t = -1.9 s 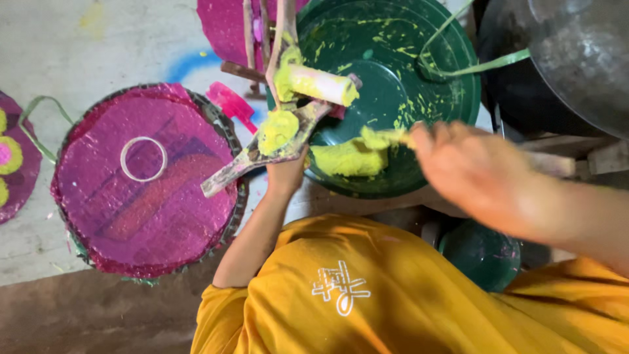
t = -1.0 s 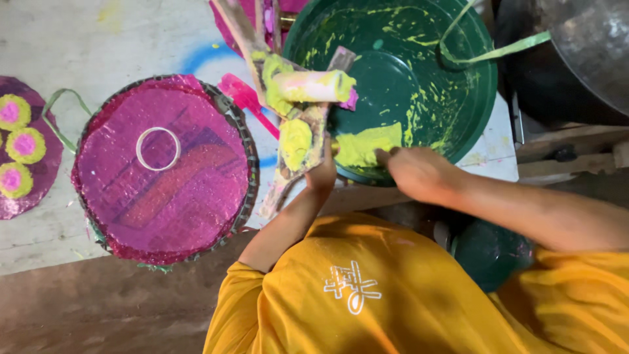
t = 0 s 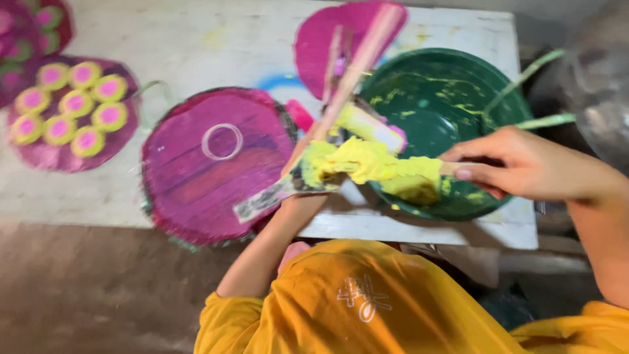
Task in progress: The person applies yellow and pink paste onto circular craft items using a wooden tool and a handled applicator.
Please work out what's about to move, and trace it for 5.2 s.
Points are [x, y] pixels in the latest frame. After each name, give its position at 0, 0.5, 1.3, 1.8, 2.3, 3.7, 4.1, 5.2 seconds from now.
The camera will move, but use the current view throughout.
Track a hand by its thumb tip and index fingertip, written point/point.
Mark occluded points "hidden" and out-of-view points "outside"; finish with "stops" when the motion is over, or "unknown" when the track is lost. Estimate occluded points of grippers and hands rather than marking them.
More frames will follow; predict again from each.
wooden press base with brass barrel: [316, 169] [232, 198] [146, 154] [161, 151] [165, 183] [137, 187] [107, 170] [71, 185]
wooden press handle with white plunger: [336, 110] [253, 155] [94, 88] [116, 83] [180, 131] [128, 132] [67, 105] [74, 96]
wooden stick with yellow paste: [442, 169] [276, 185] [206, 155] [214, 150] [199, 171] [185, 171] [173, 182] [134, 94]
left hand: [341, 160]/[325, 121] [248, 202]/[235, 173] [152, 147]/[132, 128] [155, 149]/[137, 122] [196, 184]/[170, 152] [146, 176]/[128, 158] [118, 154]/[84, 140] [115, 203]/[110, 173]
right hand: [448, 175]/[429, 170] [277, 204]/[270, 196] [221, 163]/[215, 143] [230, 155]/[225, 141] [210, 178]/[209, 170] [202, 180]/[191, 171] [195, 182]/[176, 165] [192, 94]/[154, 76]

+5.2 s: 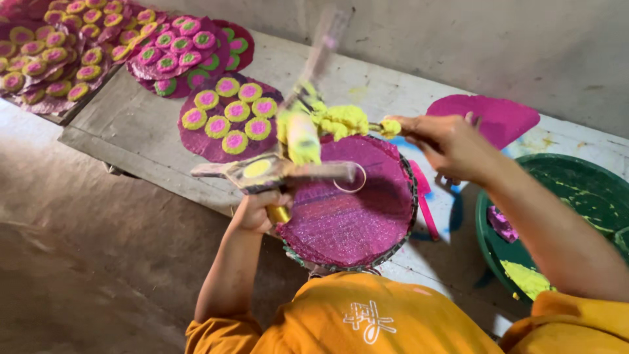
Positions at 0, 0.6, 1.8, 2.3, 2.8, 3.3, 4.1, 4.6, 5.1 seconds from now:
wooden press base with brass barrel: [258, 171] [310, 145] [381, 246] [338, 319] [349, 304] [350, 276] [412, 202] [461, 190] [352, 257]
wooden press handle with white plunger: [300, 110] [323, 81] [496, 228] [470, 234] [466, 232] [398, 278] [452, 201] [506, 204] [381, 234]
wooden stick with yellow paste: [388, 128] [352, 144] [562, 333] stops
white plastic ring: [349, 177] [349, 177] [349, 177] [349, 177] [349, 177] [349, 177] [357, 193] [333, 216] [332, 235]
left hand: [280, 198]/[286, 173] [335, 169]/[331, 139] [393, 278]/[406, 252] [359, 303]/[388, 272] [363, 300]/[377, 271] [366, 293]/[361, 272] [368, 213]/[373, 184] [333, 233]/[332, 227] [266, 190]/[305, 166]
right hand: [407, 141]/[390, 119] [357, 157]/[355, 149] [507, 232]/[496, 175] [496, 235]/[467, 179] [487, 229]/[477, 169] [388, 305]/[387, 261] [436, 262]/[433, 215] [454, 253]/[450, 219] [401, 243]/[384, 279]

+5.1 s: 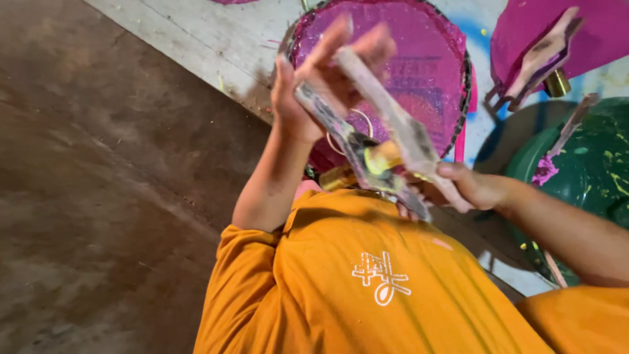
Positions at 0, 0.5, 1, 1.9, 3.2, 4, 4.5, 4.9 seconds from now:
wooden press base with brass barrel: [369, 164] [356, 126] [362, 120] [450, 128] [338, 94] [332, 90] [447, 88] [511, 123]
wooden press handle with white plunger: [413, 143] [385, 109] [393, 106] [492, 125] [358, 71] [349, 72] [480, 83] [542, 124]
white plastic ring: [350, 132] [350, 132] [350, 132] [350, 133] [337, 102] [337, 102] [337, 102] [352, 67]
left hand: [274, 61]/[345, 25] [273, 45]/[292, 56] [293, 47]/[307, 56] [352, 154]/[348, 87] [233, 7]/[269, 29] [241, 3]/[269, 31] [329, 135]/[333, 63] [347, 97]/[344, 26]
right hand: [441, 162]/[399, 193] [419, 128]/[408, 148] [420, 126]/[420, 144] [529, 158]/[465, 171] [390, 86]/[391, 110] [374, 88]/[376, 96] [509, 103]/[457, 128] [561, 167]/[484, 168]

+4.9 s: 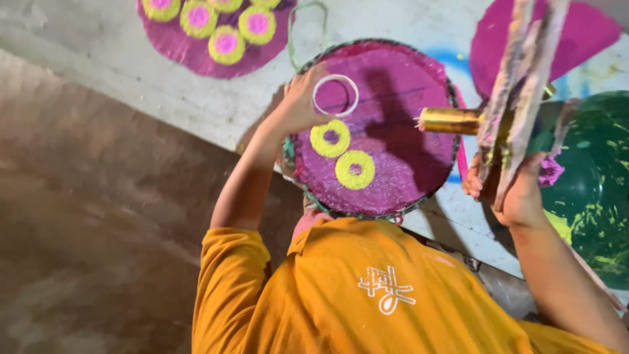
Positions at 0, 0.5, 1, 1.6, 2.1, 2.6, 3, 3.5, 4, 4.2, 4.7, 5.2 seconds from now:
wooden press base with brass barrel: [493, 123] [426, 221] [525, 299] [539, 163] [493, 159] [492, 153] [505, 143] [509, 179] [394, 163] [398, 164] [376, 169] [359, 176]
wooden press handle with white plunger: [523, 120] [465, 246] [562, 348] [623, 140] [554, 122] [545, 112] [557, 97] [586, 135] [437, 105] [448, 108] [436, 106] [404, 107]
wooden stick with yellow paste: [585, 267] [585, 267] [585, 267] [585, 267] [581, 245] [579, 227] [598, 247] outside [592, 196] [523, 174] [525, 179] [535, 184]
white plastic ring: [335, 95] [375, 84] stops
left hand: [335, 123]/[322, 61] [420, 238]/[444, 210] [508, 275]/[514, 273] [546, 198]/[555, 192] [495, 186]/[504, 183] [503, 180]/[514, 172] [526, 164]/[529, 158] [526, 188]/[533, 130] [431, 169]/[420, 131] [424, 174]/[414, 133] [398, 173]/[397, 143] [379, 157]/[370, 129]
right hand: [550, 158]/[477, 170] [527, 301]/[579, 258] outside/[611, 345] outside [576, 240]/[573, 234] [582, 233]/[560, 215] [624, 265]/[594, 247] outside [596, 211]/[570, 185] [506, 190]/[506, 182] [517, 202]/[512, 191] [534, 204]/[525, 191]

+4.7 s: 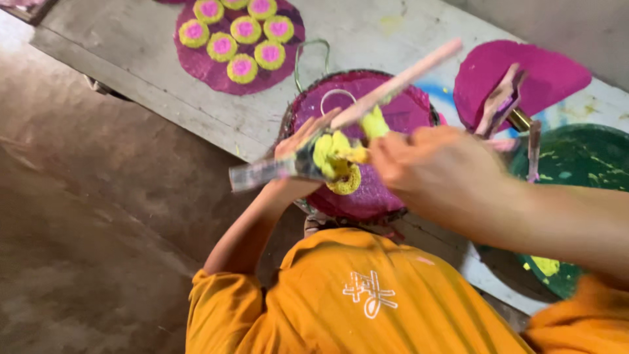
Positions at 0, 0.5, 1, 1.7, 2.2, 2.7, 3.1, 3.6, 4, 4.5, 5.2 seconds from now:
wooden press base with brass barrel: [316, 157] [300, 161] [267, 137] [352, 110] [375, 130] [379, 194] [351, 213] [405, 166] [427, 144] [423, 148] [368, 179]
wooden press handle with white plunger: [366, 104] [339, 103] [278, 74] [377, 41] [437, 86] [503, 180] [385, 217] [455, 178] [478, 150] [468, 160] [398, 157]
wooden stick with yellow paste: [413, 150] [410, 147] [399, 132] [406, 161] [551, 274] [562, 283] [571, 290] [582, 300] stops
white plastic ring: [338, 106] [338, 106] [338, 106] [338, 106] [338, 106] [338, 106] [338, 106] [338, 106] [338, 106] [342, 158] [337, 158]
round steamer tray with magenta liner: [360, 146] [360, 146] [360, 146] [360, 146] [360, 146] [360, 146] [360, 146] [360, 146] [383, 149] stops
left hand: [337, 163]/[334, 135] [320, 147]/[309, 120] [300, 124]/[286, 101] [374, 108]/[348, 60] [389, 157]/[392, 141] [400, 218]/[406, 200] [376, 232]/[376, 209] [318, 131]/[298, 111] [322, 178]/[314, 166] [338, 183]/[341, 176] [306, 120]/[327, 100]
right hand: [413, 174]/[408, 164] [416, 169]/[409, 157] [423, 155]/[396, 124] [406, 172]/[406, 154] [549, 261]/[553, 245] [494, 201]/[519, 134] [391, 230]/[381, 194] [430, 241]/[412, 201] [445, 209]/[423, 170] [442, 213]/[420, 176] [429, 178]/[413, 203]

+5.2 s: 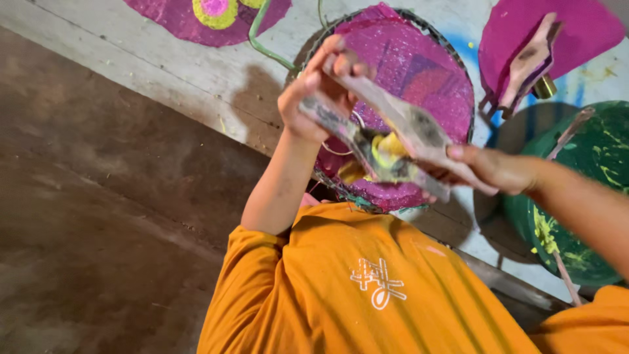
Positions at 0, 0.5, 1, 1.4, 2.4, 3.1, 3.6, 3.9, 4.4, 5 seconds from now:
wooden press base with brass barrel: [378, 152] [346, 126] [347, 106] [363, 127] [464, 117] [356, 80] [353, 63] [361, 79] [477, 95] [515, 135]
wooden press handle with white plunger: [418, 128] [372, 107] [377, 96] [392, 114] [510, 121] [373, 59] [374, 49] [378, 63] [512, 98] [549, 142]
white plastic ring: [342, 133] [342, 133] [342, 133] [342, 133] [362, 81] [351, 83] [351, 83] [351, 83] [354, 87] [406, 119]
left hand: [307, 81]/[336, 49] [261, 48]/[276, 53] [263, 19]/[287, 30] [293, 52]/[321, 55] [366, 101]/[357, 27] outside/[294, 5] outside outside/[303, 6] [358, 111]/[342, 54] [391, 138]/[391, 112]
right hand: [445, 148]/[416, 170] [401, 126]/[398, 158] [401, 116]/[404, 131] [423, 129]/[421, 160] [536, 164]/[459, 147] [398, 76]/[409, 121] [395, 65]/[405, 93] [405, 77]/[412, 119] [527, 140]/[462, 150] [563, 188]/[488, 169]

